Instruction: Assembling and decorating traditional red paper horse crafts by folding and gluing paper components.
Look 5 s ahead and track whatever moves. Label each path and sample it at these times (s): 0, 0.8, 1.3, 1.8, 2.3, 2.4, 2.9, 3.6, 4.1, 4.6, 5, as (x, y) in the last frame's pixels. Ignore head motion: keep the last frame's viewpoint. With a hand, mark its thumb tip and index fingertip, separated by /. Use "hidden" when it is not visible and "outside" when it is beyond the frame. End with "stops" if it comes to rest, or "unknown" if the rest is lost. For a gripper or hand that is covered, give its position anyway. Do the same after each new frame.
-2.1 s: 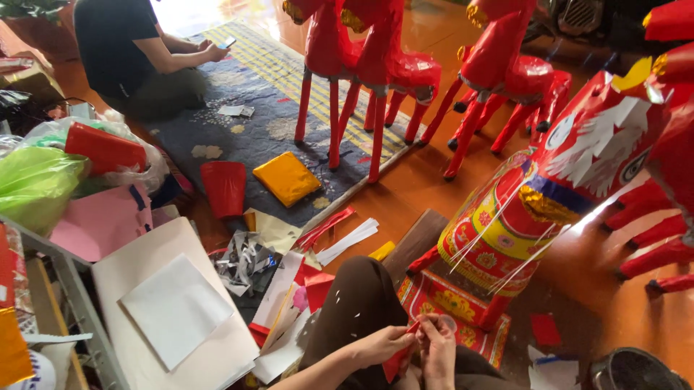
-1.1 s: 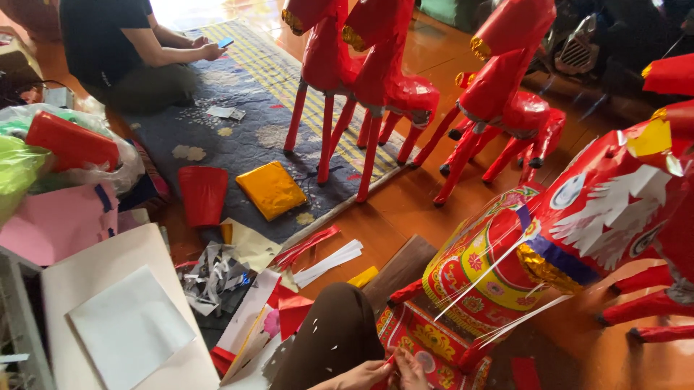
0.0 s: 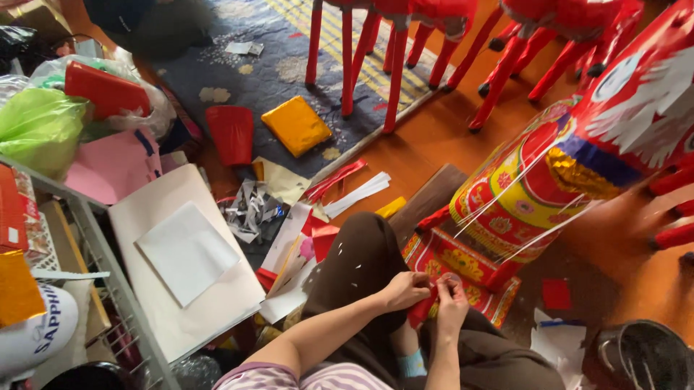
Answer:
red paper triangle folded into a horse ear: (423, 304) (438, 310) (420, 307) (413, 320) (419, 304) (433, 302) (408, 310) (417, 275) (422, 282) (421, 281) (429, 281)
left hand: (425, 292)/(424, 293) (424, 312)/(418, 312) (424, 295)/(420, 299) (426, 305)/(423, 317) (414, 299)/(414, 309) (415, 305)/(415, 313) (411, 302)/(412, 305) (415, 269)/(419, 267) (421, 275)/(424, 267) (418, 272)/(422, 264) (420, 284)/(420, 272)
right hand: (441, 280)/(441, 279) (459, 283)/(459, 288) (444, 283)/(444, 282) (454, 289)/(453, 293) (432, 281)/(429, 284) (446, 282)/(446, 285) (443, 283)/(442, 284) (418, 299)/(420, 299) (420, 299)/(427, 304) (422, 299)/(426, 293) (438, 298)/(445, 304)

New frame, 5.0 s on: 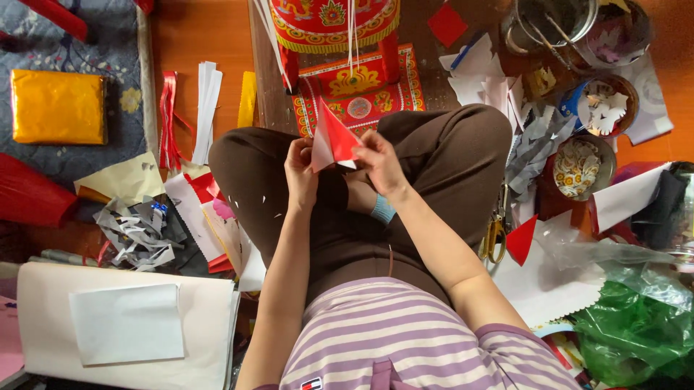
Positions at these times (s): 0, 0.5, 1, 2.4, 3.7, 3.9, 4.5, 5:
red paper triangle folded into a horse ear: (329, 143) (344, 151) (345, 156) (353, 136) (356, 140) (357, 140) (350, 170) (377, 170)
second red paper triangle: (345, 139) (370, 110) stops
left hand: (327, 152)/(316, 141) (329, 157)/(339, 149) (342, 160)/(337, 151) (346, 161)/(350, 160) (351, 157)/(353, 159) (350, 158)/(351, 160) (354, 174)/(356, 172) (367, 183)/(365, 183)
right hand: (349, 151)/(358, 150) (338, 160)/(334, 138) (341, 146)/(346, 146) (361, 129)/(362, 125) (370, 124)/(369, 129) (379, 121)/(376, 124) (352, 168)/(354, 160) (368, 155)/(369, 155)

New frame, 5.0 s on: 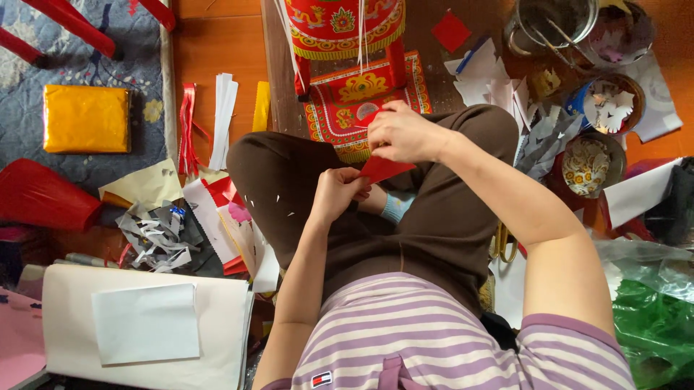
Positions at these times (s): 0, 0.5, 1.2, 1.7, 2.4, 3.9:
red paper triangle folded into a horse ear: (382, 169) (345, 137) (354, 155) (353, 177) (344, 161) (364, 144)
left hand: (373, 181)/(371, 182) (343, 158)/(346, 160) (345, 161)/(342, 161) (343, 173)/(348, 175) (345, 171)/(339, 157) (350, 161)/(353, 164)
right hand: (373, 154)/(374, 154) (367, 144)/(364, 135) (369, 145)/(370, 143) (361, 171)/(361, 171) (348, 177)/(348, 177) (521, 206)/(520, 203)

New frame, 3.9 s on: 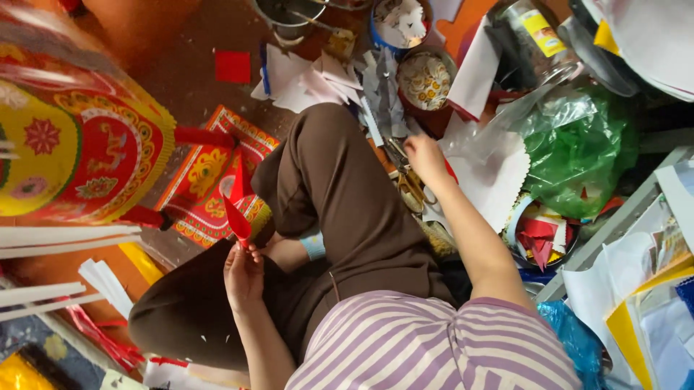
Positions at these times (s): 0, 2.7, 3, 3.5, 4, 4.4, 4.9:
red paper triangle folded into a horse ear: (236, 220) (232, 235) (161, 294) (120, 342) (153, 329) (191, 297) (198, 233)
small cream stapler: (397, 152) (360, 150) (169, 259) (188, 304) (182, 330) (207, 312) (210, 241)
left hand: (238, 243)/(243, 244) (230, 252)/(236, 255) (165, 315)/(175, 309) (127, 367)/(131, 356) (160, 355)/(157, 351) (180, 334)/(176, 329) (193, 266)/(189, 257)
right hand: (402, 150)/(399, 148) (348, 161)/(334, 128) (179, 256)/(156, 260) (176, 302)/(162, 302) (180, 337)/(182, 332) (198, 325)/(205, 313) (211, 247)/(203, 236)

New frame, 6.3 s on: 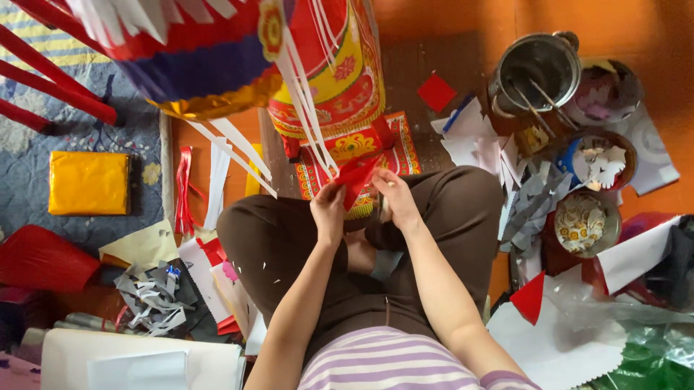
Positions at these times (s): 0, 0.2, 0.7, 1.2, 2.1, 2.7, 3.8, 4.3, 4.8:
red paper triangle folded into a horse ear: (356, 179) (360, 198) (356, 226) (358, 228) (345, 217) (337, 229) (337, 198) (344, 201) (356, 208)
small cream stapler: (378, 199) (379, 201) (379, 210) (380, 220) (373, 237) (365, 244) (381, 214) (349, 219) (364, 203)
left hand: (345, 188)/(342, 185) (354, 205)/(347, 191) (350, 215)/(350, 213) (362, 235)/(352, 207) (332, 219)/(332, 214) (335, 220)/(334, 206) (329, 213)/(333, 213) (328, 214)/(329, 212) (351, 217)/(349, 205)
right hand: (371, 179)/(373, 179) (371, 179)/(373, 181) (357, 193)/(360, 197) (366, 190)/(363, 192) (356, 205)/(359, 202) (339, 229)/(341, 223) (379, 188)/(370, 186) (339, 225)/(341, 210) (341, 226)/(341, 219)

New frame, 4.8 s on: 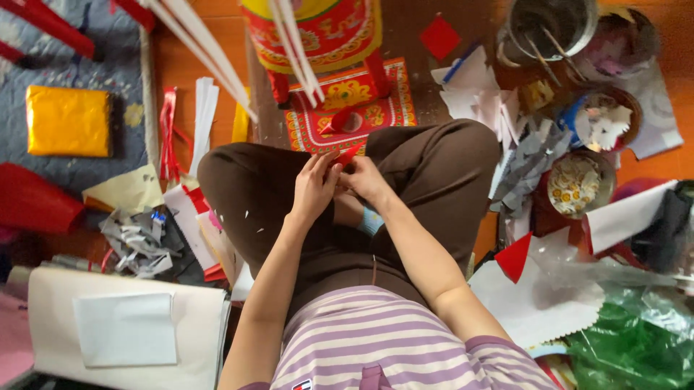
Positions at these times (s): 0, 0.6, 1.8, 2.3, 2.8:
red paper triangle folded into a horse ear: (346, 157) (334, 142) (354, 141) (352, 140) (339, 177)
small cream stapler: (354, 152) (372, 134) (425, 94) stops
left hand: (340, 165)/(338, 152) (335, 135)/(340, 138) (349, 154)/(356, 153) (353, 149)/(356, 148) (345, 183)/(351, 183)
right hand: (331, 177)/(331, 169) (366, 138)/(371, 124) (493, 25)/(521, 6) (435, 91)/(438, 76) (356, 192)/(340, 187)

